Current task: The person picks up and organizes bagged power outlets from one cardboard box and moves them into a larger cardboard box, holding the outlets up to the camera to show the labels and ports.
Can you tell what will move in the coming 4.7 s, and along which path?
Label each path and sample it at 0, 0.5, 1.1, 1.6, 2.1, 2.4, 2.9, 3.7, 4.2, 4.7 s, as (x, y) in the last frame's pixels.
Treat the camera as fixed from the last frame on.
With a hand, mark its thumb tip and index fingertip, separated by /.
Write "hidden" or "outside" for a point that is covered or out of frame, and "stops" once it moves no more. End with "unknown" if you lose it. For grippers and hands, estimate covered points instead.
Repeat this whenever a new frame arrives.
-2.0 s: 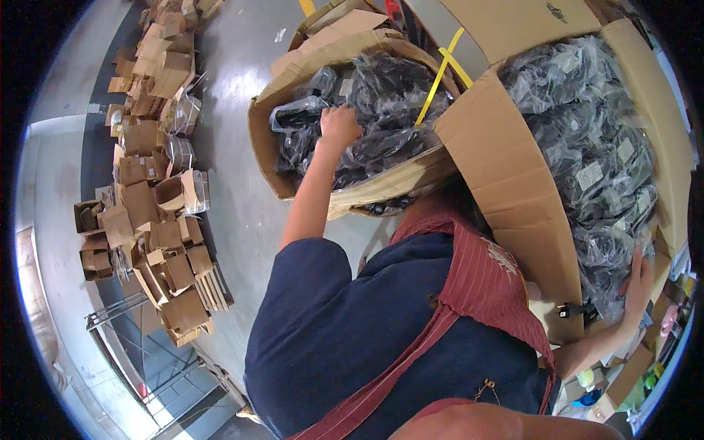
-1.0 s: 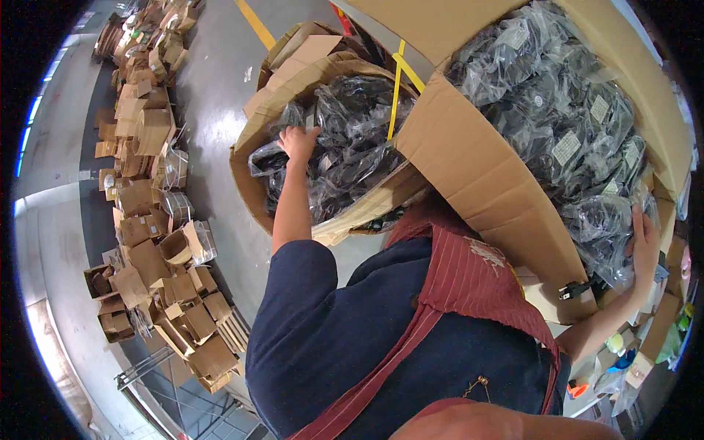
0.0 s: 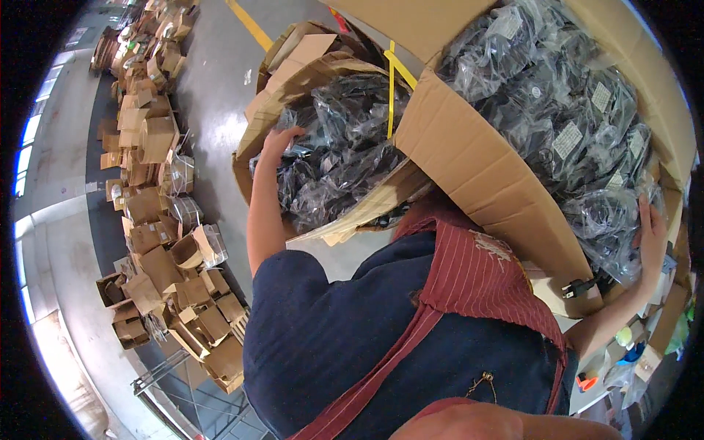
black power outlet in clear bag: hidden (337, 116) (337, 116) (325, 111) (338, 91) (342, 95) stops
left hand: (300, 131)/(294, 140) (345, 148)/(330, 141) (340, 130)/(327, 142) (344, 119)/(321, 115) (360, 127)/(347, 126) (360, 128)/(350, 129) (358, 127)/(349, 129) (356, 128)/(346, 129) stops
right hand: (644, 198)/(638, 214) (646, 199)/(641, 209) (645, 195)/(643, 202) (647, 193)/(643, 205) (648, 197)/(645, 201) (650, 202)/(647, 203) (653, 210)/(648, 211) stops

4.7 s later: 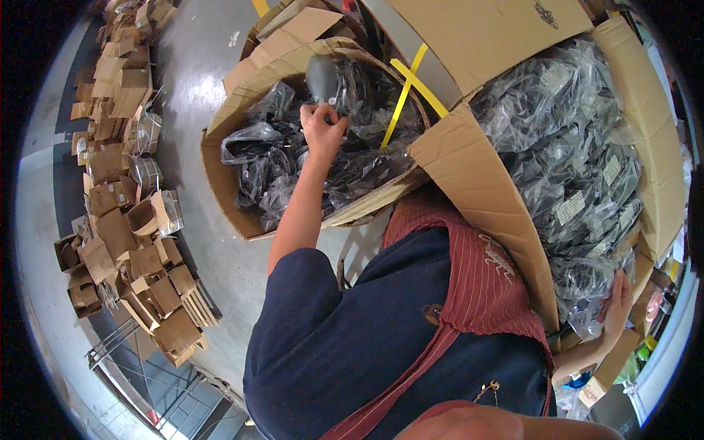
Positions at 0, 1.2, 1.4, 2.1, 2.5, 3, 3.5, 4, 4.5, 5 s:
black power outlet in clear bag: (255, 143) (294, 114) (307, 114) (307, 126) (295, 138) (293, 128) (326, 119) (358, 134) (337, 131) (280, 139)
left hand: (343, 121)/(332, 121) (253, 112)/(248, 108) (254, 107)/(254, 100) (295, 119)/(287, 115) (235, 154)/(271, 145) (273, 126)/(273, 122) (266, 62)/(305, 39) (299, 59)/(356, 33) (296, 77)/(320, 49) (269, 106)/(250, 102)

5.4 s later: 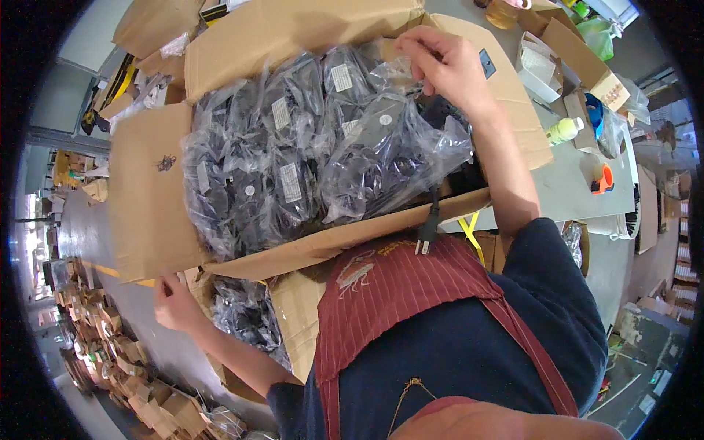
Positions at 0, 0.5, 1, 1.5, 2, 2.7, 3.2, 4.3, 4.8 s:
black power outlet in clear bag: (387, 152) (397, 150) (400, 149) (393, 145) (353, 118) (302, 117) (340, 122) (367, 129) (365, 128)
left hand: (171, 271)/(173, 277) (142, 247)/(134, 245) (354, 144)/(331, 127) (372, 150)/(361, 131) (296, 112)/(311, 100) (211, 150)/(233, 117) (326, 104)/(302, 83) (324, 103)/(323, 95) (328, 105)/(328, 95)
right hand: (406, 48)/(400, 48) (393, 50)/(385, 48) (388, 53)/(377, 52) (410, 39)/(398, 40) (403, 47)/(394, 46) (388, 78)/(373, 91) (383, 45)/(359, 75) (370, 74)/(362, 92) (372, 76)/(364, 90)

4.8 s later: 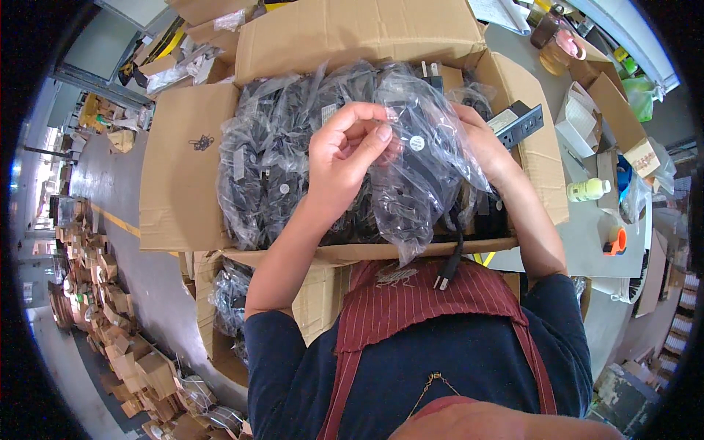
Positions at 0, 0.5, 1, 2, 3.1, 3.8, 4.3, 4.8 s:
black power outlet in clear bag: (418, 163) (414, 157) (412, 154) (406, 152) (383, 163) (257, 185) (215, 324) hidden
partly bagged black power outlet with cord: (516, 125) (516, 125) (516, 125) (516, 125) (516, 125) (516, 125) (516, 125) (492, 137)
left hand: (387, 130)/(389, 120) (390, 134)/(386, 115) (387, 132)/(385, 114) (390, 127)/(374, 100) (403, 159)/(382, 107) (177, 166)/(208, 118) (189, 323)/(191, 336) (222, 265)/(213, 252)
right hand: (431, 107)/(419, 117) (427, 110)/(414, 112) (432, 103)/(417, 114) (441, 87)/(415, 106) (479, 189)/(405, 111) (557, 93)/(527, 85) (543, 120)/(506, 123) (510, 97)/(498, 80)

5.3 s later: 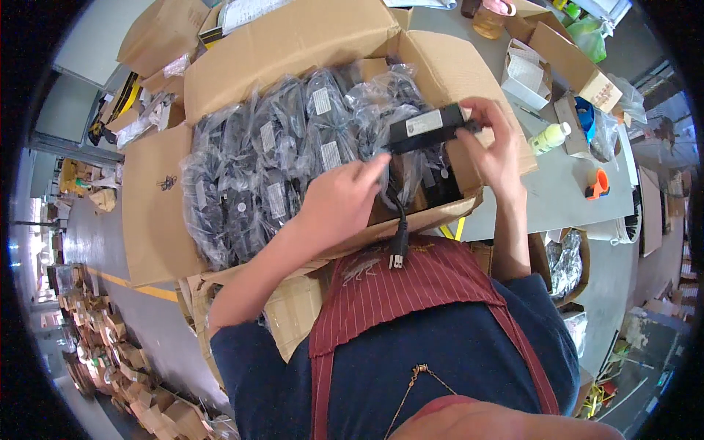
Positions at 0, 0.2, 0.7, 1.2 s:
partly bagged black power outlet with cord: (427, 128) (422, 143) (416, 157) (399, 161)
left hand: (377, 195)/(390, 165) (384, 174)/(364, 162) (397, 186)/(397, 187) (341, 138)/(347, 121)
right hand: (466, 136)/(466, 106) (460, 165)/(460, 138) (435, 179)/(428, 167) (381, 210)/(374, 193)

